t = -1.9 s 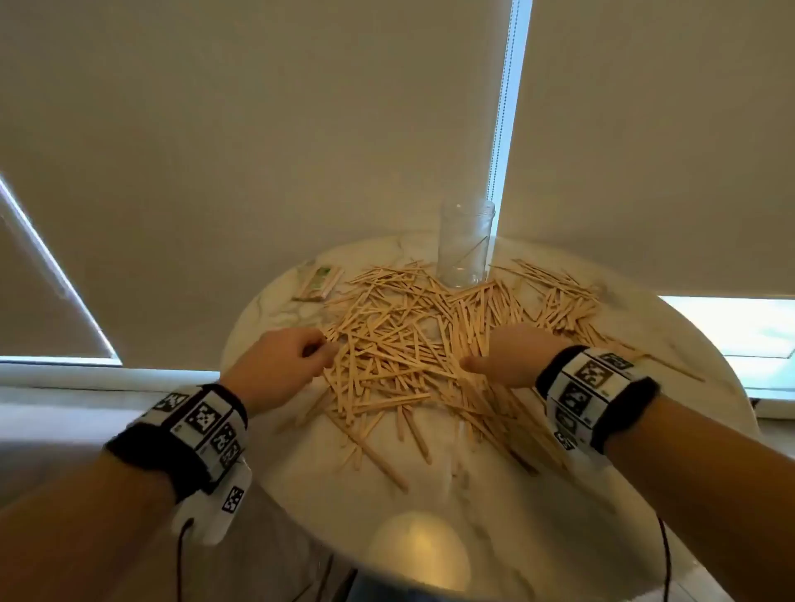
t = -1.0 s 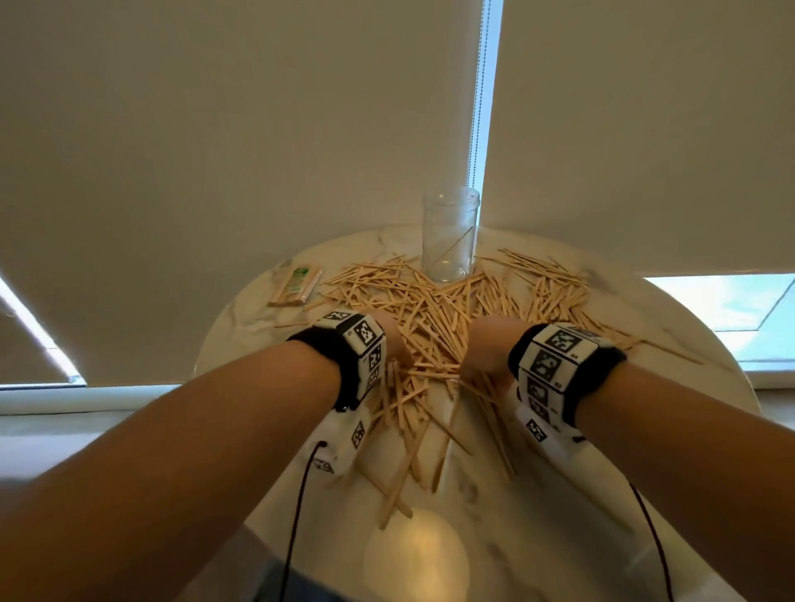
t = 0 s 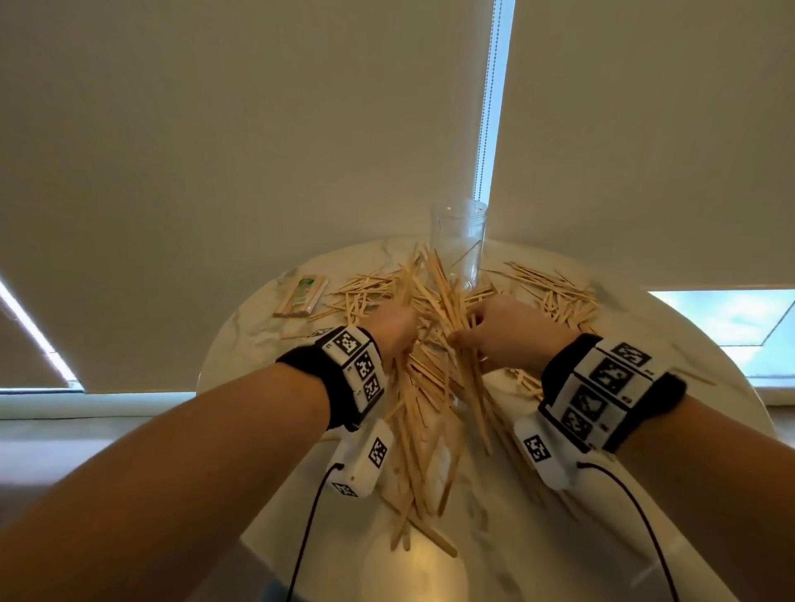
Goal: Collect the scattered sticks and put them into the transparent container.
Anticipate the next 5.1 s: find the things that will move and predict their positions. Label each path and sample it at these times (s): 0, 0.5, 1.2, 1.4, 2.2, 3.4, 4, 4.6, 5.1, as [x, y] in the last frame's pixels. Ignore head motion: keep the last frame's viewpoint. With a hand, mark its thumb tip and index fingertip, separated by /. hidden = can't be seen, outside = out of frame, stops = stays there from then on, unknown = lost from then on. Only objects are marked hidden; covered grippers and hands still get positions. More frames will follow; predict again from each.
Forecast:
bundle of wooden sticks: [435, 325] [399, 304] [424, 275] [409, 265] [418, 259] [399, 258] [463, 312] [458, 326] [463, 315]
left hand: [415, 311]/[415, 341] [415, 290]/[415, 312] [440, 262]/[440, 270] [427, 252]/[428, 257] [427, 238]/[450, 239] [415, 244]/[420, 251] [500, 318]/[472, 338] [483, 358]/[454, 282] [492, 300]/[452, 241]
right hand: [445, 335]/[458, 344] [426, 335]/[427, 333] [479, 280]/[481, 291] [472, 267]/[474, 283] [446, 226]/[430, 243] [466, 284]/[459, 296] [479, 216]/[466, 253] [450, 302]/[464, 317] [484, 281]/[506, 314]

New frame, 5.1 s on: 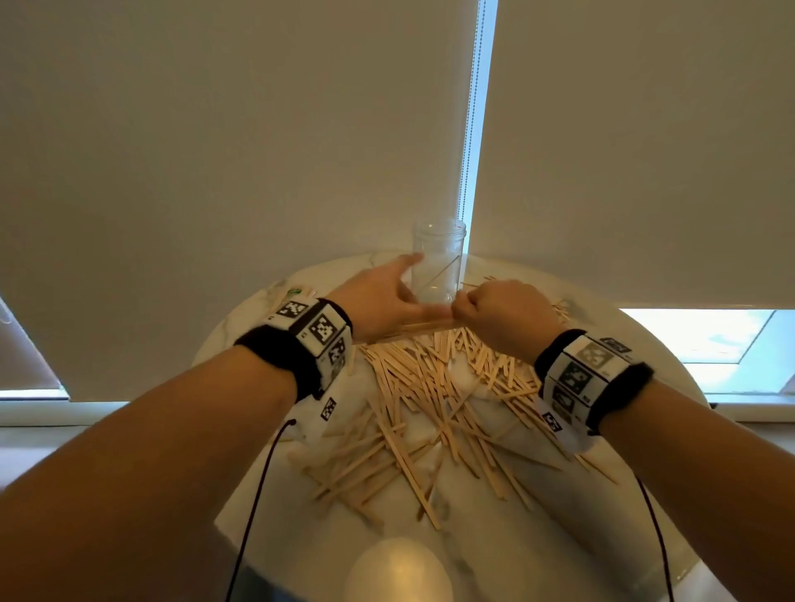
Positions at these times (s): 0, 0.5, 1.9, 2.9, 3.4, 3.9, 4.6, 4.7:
bundle of wooden sticks: [432, 323] [422, 302] [429, 304] [456, 202] [438, 248] [436, 268] stops
left hand: [456, 309]/[424, 255] [402, 256]/[413, 274] [431, 265]/[428, 294] [436, 251]/[406, 233] [454, 248]/[427, 237] [453, 249]/[422, 232] [382, 435]/[352, 400] [363, 504]/[352, 436]
right hand: [452, 292]/[473, 323] [454, 288]/[459, 320] [449, 266]/[457, 307] [442, 209]/[482, 216] [433, 227]/[439, 233] [441, 221]/[435, 223] [417, 439]/[491, 435] [436, 484]/[490, 458]

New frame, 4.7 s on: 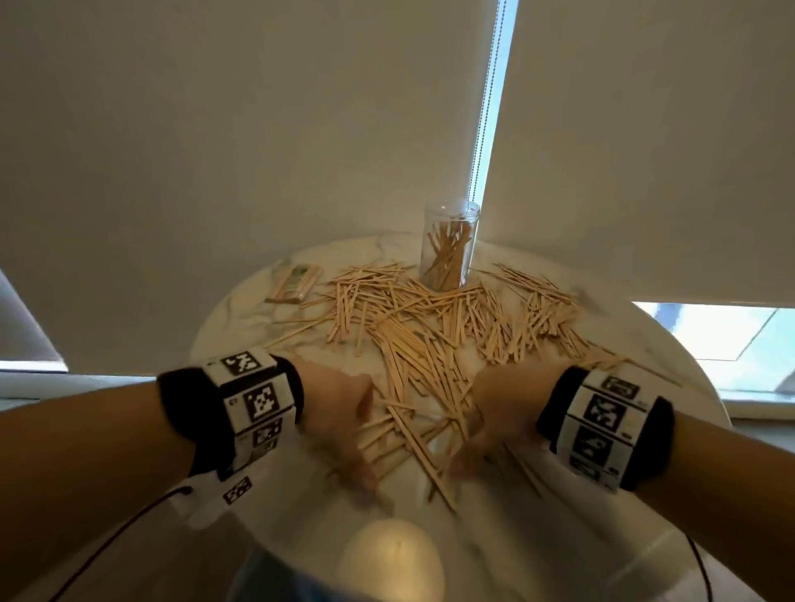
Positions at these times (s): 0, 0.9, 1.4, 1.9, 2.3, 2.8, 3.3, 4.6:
bundle of wooden sticks: [410, 444] [432, 396] [443, 370] [464, 317] [425, 290] [373, 259] [376, 269] [389, 372]
left hand: [375, 485]/[362, 416] [411, 368]/[406, 374] [416, 355]/[420, 369] [460, 297]/[417, 322] [446, 258]/[448, 284] [385, 253]/[388, 259] [393, 242]/[396, 274] [397, 412]/[386, 406]
right hand: [450, 467]/[503, 442] [426, 388]/[444, 384] [444, 381]/[457, 375] [460, 329]/[468, 339] [422, 301]/[417, 301] [425, 307]/[423, 297] [448, 303]/[442, 298] [514, 429]/[539, 444]

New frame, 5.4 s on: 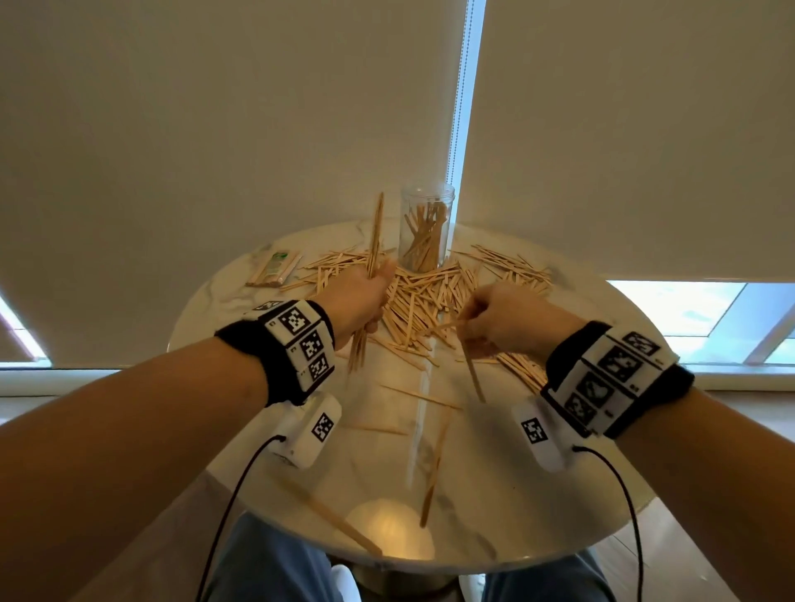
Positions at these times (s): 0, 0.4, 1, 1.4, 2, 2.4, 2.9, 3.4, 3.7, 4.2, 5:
bundle of wooden sticks: [370, 279] [391, 260] [353, 241] [336, 238] [352, 271] [347, 274] [361, 272] [355, 249] [386, 250] [423, 267] [379, 243]
single wooden stick: [434, 478] [434, 478] [409, 393] hidden hidden hidden hidden hidden hidden hidden hidden
left hand: [396, 257]/[392, 288] [409, 243]/[416, 269] [370, 224]/[375, 250] [349, 215]/[360, 242] [377, 262]/[374, 281] [367, 279]/[362, 292] [380, 270]/[377, 288] [386, 220]/[382, 252] [400, 234]/[409, 254] [454, 267]/[435, 299] [379, 204]/[390, 221]
right hand: [460, 328]/[459, 326] [413, 276]/[416, 279] [407, 394]/[402, 394] [327, 527]/[346, 477] [413, 378]/[410, 363] [420, 364]/[427, 342] [435, 348]/[434, 344] [428, 276]/[426, 278] [394, 281]/[393, 277] [427, 202]/[422, 237] [381, 316]/[393, 273]

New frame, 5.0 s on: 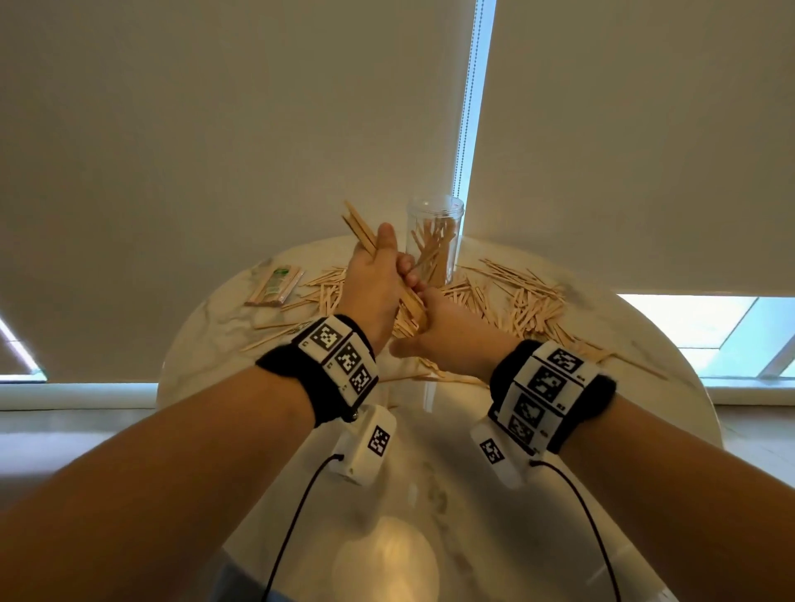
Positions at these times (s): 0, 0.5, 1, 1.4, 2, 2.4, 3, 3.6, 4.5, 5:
bundle of wooden sticks: [386, 266] [406, 272] [425, 303] [427, 289] [468, 176] [428, 195] [425, 226] [437, 231] stops
left hand: [386, 226]/[398, 243] [406, 227]/[391, 229] [410, 254]/[415, 275] [407, 257]/[403, 274] [408, 238]/[392, 214] [453, 225]/[404, 192] [451, 235]/[417, 205] [425, 258]/[392, 253] [398, 317]/[377, 323] [420, 324]/[396, 325]
right hand: [388, 346]/[401, 297] [421, 302]/[433, 328] [429, 321]/[437, 328] [433, 294]/[443, 292] [467, 177]/[486, 192] [426, 204]/[450, 193] [432, 212]/[428, 209] [457, 231]/[474, 244] [442, 326]/[459, 323] [456, 331]/[468, 325]

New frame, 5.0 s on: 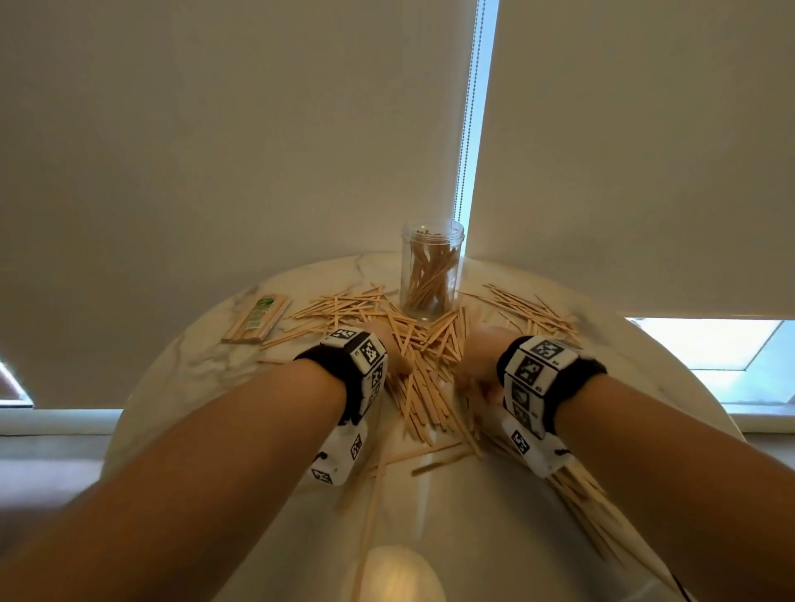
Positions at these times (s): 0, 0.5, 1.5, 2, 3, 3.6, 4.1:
bundle of wooden sticks: [425, 362] [419, 360] [395, 305] [402, 309] [373, 287] [429, 339] [433, 333]
left hand: [414, 366]/[387, 368] [370, 337]/[367, 342] [411, 287]/[415, 304] [426, 301]/[429, 317] [406, 260]/[399, 298] [461, 369]/[443, 370] [459, 378]/[456, 318]
right hand: [455, 376]/[469, 367] [477, 372]/[486, 376] [443, 281]/[432, 266] [483, 288]/[470, 297] [401, 370]/[406, 354] [424, 285]/[425, 309] [441, 340]/[451, 334]

